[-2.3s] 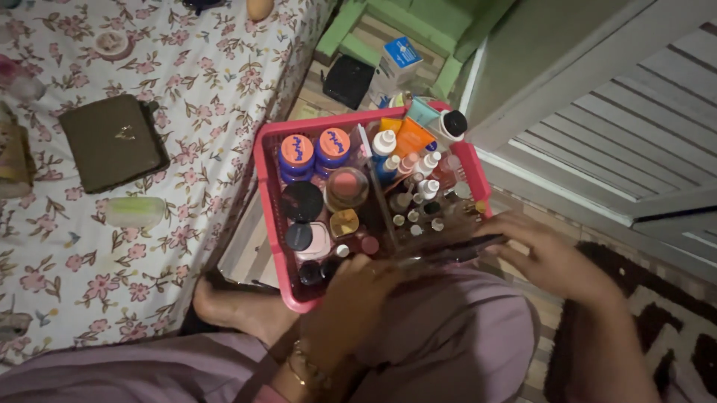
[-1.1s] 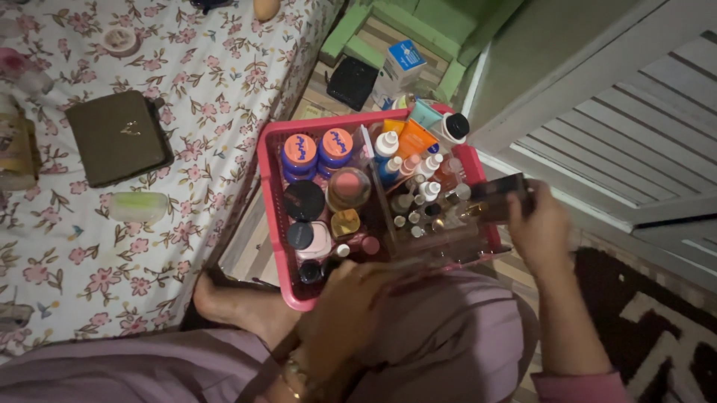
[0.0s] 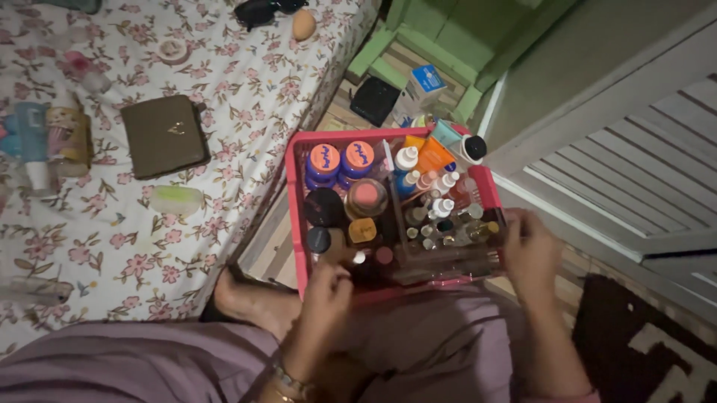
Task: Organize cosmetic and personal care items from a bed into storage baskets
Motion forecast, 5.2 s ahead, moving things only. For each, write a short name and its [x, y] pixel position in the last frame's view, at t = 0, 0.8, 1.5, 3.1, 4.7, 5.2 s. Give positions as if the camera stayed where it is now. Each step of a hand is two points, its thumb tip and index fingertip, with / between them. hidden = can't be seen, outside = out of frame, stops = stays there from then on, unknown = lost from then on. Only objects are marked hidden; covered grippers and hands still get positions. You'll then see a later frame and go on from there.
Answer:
left hand: [344, 282]/[349, 272] [123, 266]/[114, 248] [304, 235]/[299, 234] unknown
right hand: [513, 220]/[505, 217] [313, 256]/[328, 249] [503, 216]/[494, 225] outside unknown

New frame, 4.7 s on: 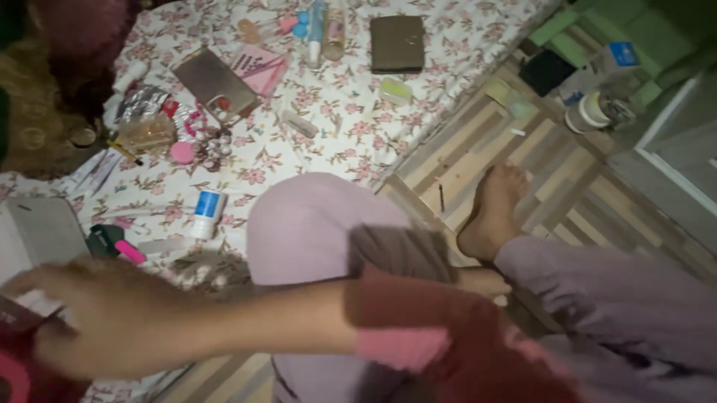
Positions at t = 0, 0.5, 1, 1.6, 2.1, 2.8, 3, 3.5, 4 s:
yellow-green paper packets: [507, 98] [507, 98] [507, 98] [507, 98] [507, 98] [507, 98] [507, 98] [507, 98] [525, 74]
right hand: [58, 347]/[28, 307] [451, 164]/[445, 156] [493, 183]/[486, 177] [532, 157]/[515, 158] [578, 153]/[554, 134] [531, 163]/[535, 168] [550, 142]/[555, 139] [524, 126]/[524, 126] [529, 88]/[534, 85]

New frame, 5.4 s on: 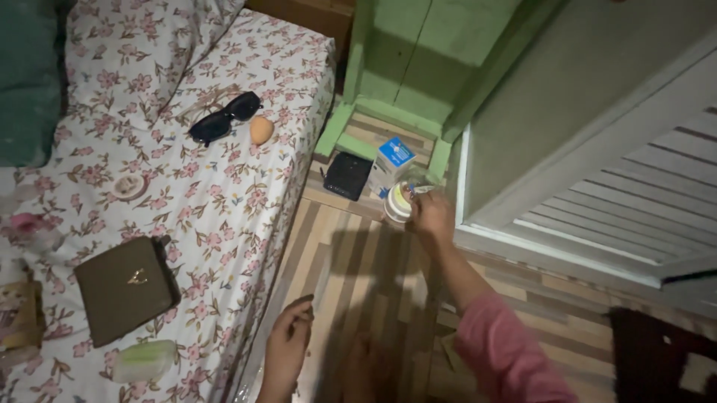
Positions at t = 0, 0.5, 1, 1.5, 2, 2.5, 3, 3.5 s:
clear jar of hair clips: [418, 188] [360, 269] [317, 329] [296, 381] [294, 384] stops
round white cream jar: [399, 203] [399, 203] [399, 203] [436, 226] [477, 263] [521, 304] [570, 348] [570, 348]
blue and white box: [390, 165] [390, 165] [390, 165] [390, 165] [390, 165] [378, 184] [298, 315] [296, 309]
black zip wallet: [347, 176] [347, 176] [347, 176] [347, 176] [347, 176] [347, 176] [347, 174] [370, 190]
left hand: [301, 320]/[311, 305] [305, 311]/[306, 293] [295, 341]/[303, 316] [296, 349]/[302, 353] [306, 323]/[317, 311] [283, 311]/[289, 296] [306, 306]/[291, 284] [301, 302]/[293, 286]
right hand: [415, 204]/[416, 205] [418, 308]/[357, 278] [363, 216]/[364, 216] [409, 247]/[408, 230] [426, 234]/[416, 222] [370, 188]/[382, 162] [327, 219]/[327, 183] [355, 199]/[332, 184]

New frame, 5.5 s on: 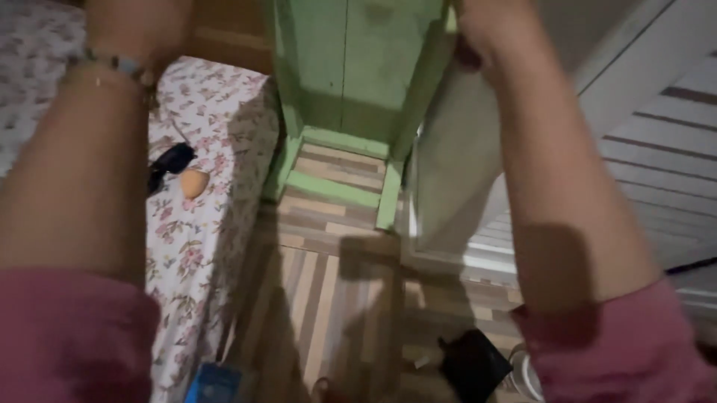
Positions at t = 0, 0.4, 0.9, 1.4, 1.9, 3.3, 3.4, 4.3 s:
green wooden stool: [350, 73] [317, 70] [284, 203] [302, 230] [320, 202] [336, 201] [332, 197] [343, 161]
left hand: outside [106, 135]/[39, 126] [8, 347]/[2, 300] [109, 363]/[96, 328] [157, 252]/[161, 235] [239, 310]/[219, 306] [233, 299]/[207, 265] [214, 203]/[215, 185]
right hand: outside [442, 130]/[503, 62] outside/[508, 383] outside/[463, 371] [419, 366]/[464, 305] [429, 270]/[443, 260] [414, 269]/[437, 231] [346, 237]/[349, 215]

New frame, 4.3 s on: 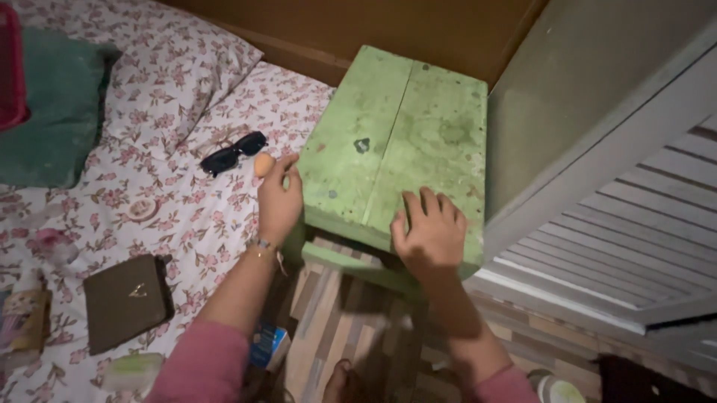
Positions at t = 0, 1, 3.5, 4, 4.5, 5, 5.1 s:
large pink basket of cosmetics: hidden hidden [140, 347] [355, 140] [367, 131] [372, 118] [372, 114]
green wooden stool: [398, 157] hidden [371, 183] stops
right hand: [400, 214]/[405, 196] outside [471, 244]/[442, 231] [528, 145]/[507, 149] [517, 153]/[505, 150] [432, 239]/[444, 212] [417, 249]/[444, 203]

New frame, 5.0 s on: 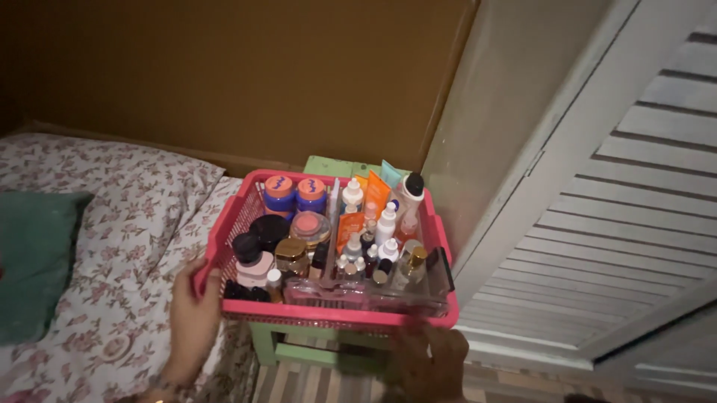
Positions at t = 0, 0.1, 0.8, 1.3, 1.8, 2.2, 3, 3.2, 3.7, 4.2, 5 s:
large pink basket of cosmetics: [330, 255] [330, 249] [352, 198] [354, 173] [361, 172] [360, 171] [277, 212] stops
left hand: [213, 269]/[204, 257] [209, 268]/[205, 258] [246, 201]/[247, 196] [261, 173]/[261, 166] [270, 169]/[255, 164] [241, 239]/[229, 227] outside outside outside outside outside
right hand: [392, 369]/[398, 338] [383, 376]/[399, 323] [407, 239]/[410, 248] [402, 204]/[406, 205] [403, 208]/[405, 204] [398, 233]/[405, 207] outside outside outside outside outside

